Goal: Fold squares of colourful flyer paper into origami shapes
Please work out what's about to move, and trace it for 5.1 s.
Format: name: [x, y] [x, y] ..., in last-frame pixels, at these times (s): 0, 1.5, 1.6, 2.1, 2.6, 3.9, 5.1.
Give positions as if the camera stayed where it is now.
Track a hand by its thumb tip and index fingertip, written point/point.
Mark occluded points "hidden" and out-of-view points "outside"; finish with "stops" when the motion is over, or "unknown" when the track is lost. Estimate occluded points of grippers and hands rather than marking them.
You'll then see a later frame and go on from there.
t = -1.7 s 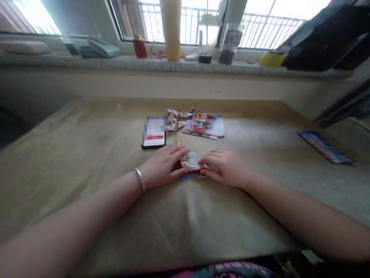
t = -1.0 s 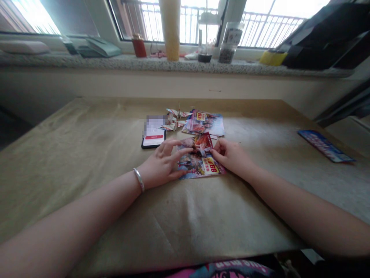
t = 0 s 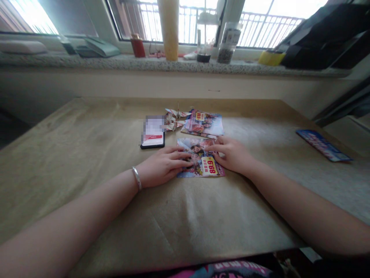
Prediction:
colourful flyer paper square: [200, 158] [193, 156] [193, 157] stops
left hand: [182, 168]/[196, 165] [177, 167]/[185, 166] [176, 169]/[187, 167] [175, 172]/[184, 170] [180, 162]/[184, 157] [182, 164]/[189, 161] [184, 167]/[191, 160]
right hand: [214, 153]/[204, 151] [212, 167]/[204, 167] [213, 167]/[209, 170] [212, 169]/[210, 174] [206, 158]/[208, 159] [202, 167]/[194, 159] [199, 163]/[191, 151]

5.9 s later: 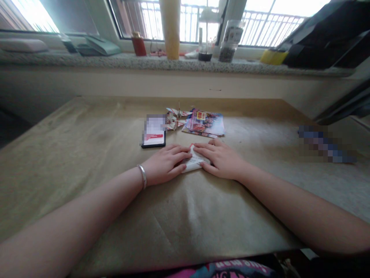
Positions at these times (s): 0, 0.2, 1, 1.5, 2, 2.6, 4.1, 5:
left hand: [186, 166]/[193, 158] [187, 167]/[195, 156] [189, 167]/[195, 157] [188, 167]/[195, 158] [189, 167]/[196, 158] [194, 160]/[195, 157] [198, 170]/[197, 155] [198, 170]/[197, 155]
right hand: [200, 164]/[193, 149] [200, 165]/[193, 149] [201, 165]/[193, 148] [203, 159]/[197, 154] [203, 160]/[197, 159] [203, 162]/[197, 160] [210, 169]/[207, 172] [219, 167]/[216, 171]

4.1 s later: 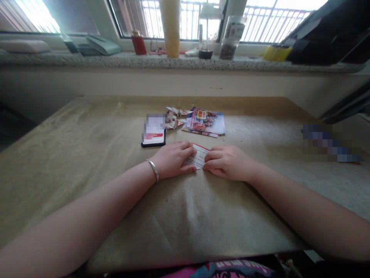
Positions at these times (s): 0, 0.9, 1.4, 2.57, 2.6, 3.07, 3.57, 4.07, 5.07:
left hand: [196, 169]/[195, 155] [196, 169]/[195, 155] [196, 170]/[196, 155] [195, 169]/[195, 155] [195, 169]/[195, 155] [195, 169]/[195, 155] [195, 169]/[195, 155] [195, 168]/[197, 154] [194, 166]/[202, 165]
right hand: [207, 168]/[205, 171] [217, 166]/[214, 171] [222, 164]/[219, 169] [231, 162]/[227, 166] [231, 161]/[227, 166] [232, 161]/[230, 166] [236, 159]/[236, 164] [216, 165]/[211, 164] [210, 164]/[203, 164]

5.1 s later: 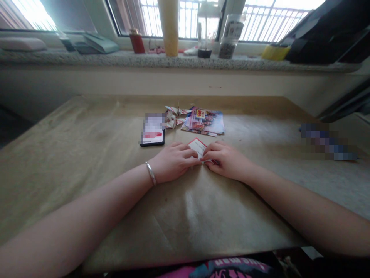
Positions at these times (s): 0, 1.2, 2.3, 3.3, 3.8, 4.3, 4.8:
left hand: [193, 165]/[201, 164] [188, 161]/[197, 160] [184, 158]/[193, 157] [170, 157]/[179, 160] [166, 155]/[175, 162] [163, 156]/[171, 162] [160, 156]/[169, 163]
right hand: [208, 163]/[202, 163] [208, 157]/[201, 159] [209, 157]/[197, 156] [212, 160]/[201, 156] stops

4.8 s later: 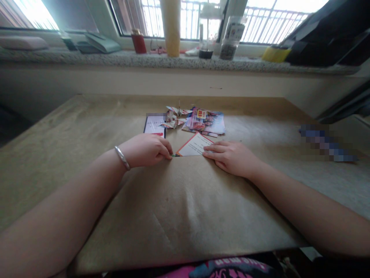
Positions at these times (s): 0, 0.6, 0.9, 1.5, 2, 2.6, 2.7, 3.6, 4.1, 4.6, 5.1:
left hand: [162, 154]/[170, 161] [181, 157]/[191, 156] [177, 157]/[189, 157] [167, 155]/[174, 163] [168, 154]/[172, 161] [186, 161]/[190, 148] [186, 161]/[190, 146] [177, 147]/[186, 142] [182, 153]/[191, 151] [190, 167]/[196, 154] [184, 155]/[185, 150]
right hand: [214, 159]/[202, 155] [211, 158]/[200, 155] [213, 157]/[203, 156] [231, 151]/[225, 157] [236, 149]/[231, 156] [215, 152]/[212, 143] [214, 151]/[212, 143] [217, 150]/[215, 151] [215, 158]/[214, 160] [213, 162]/[212, 166] [216, 156]/[213, 158]

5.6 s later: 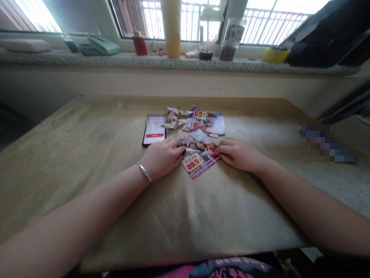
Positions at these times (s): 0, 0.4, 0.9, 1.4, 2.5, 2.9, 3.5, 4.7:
colourful flyer paper square: [198, 153] [199, 153] [198, 151] [196, 149] [194, 150] [194, 150] [192, 150] [193, 147]
left hand: [183, 156]/[184, 151] [188, 159]/[195, 156] [190, 164]/[193, 157] [192, 166]/[193, 163] [186, 156]/[181, 159] [184, 156]/[181, 158] [182, 153]/[181, 152] [188, 162]/[183, 160]
right hand: [220, 155]/[214, 158] [215, 163]/[210, 160] [214, 160]/[211, 162] [210, 160]/[208, 164] [209, 159]/[204, 159] [208, 157]/[202, 157] stops

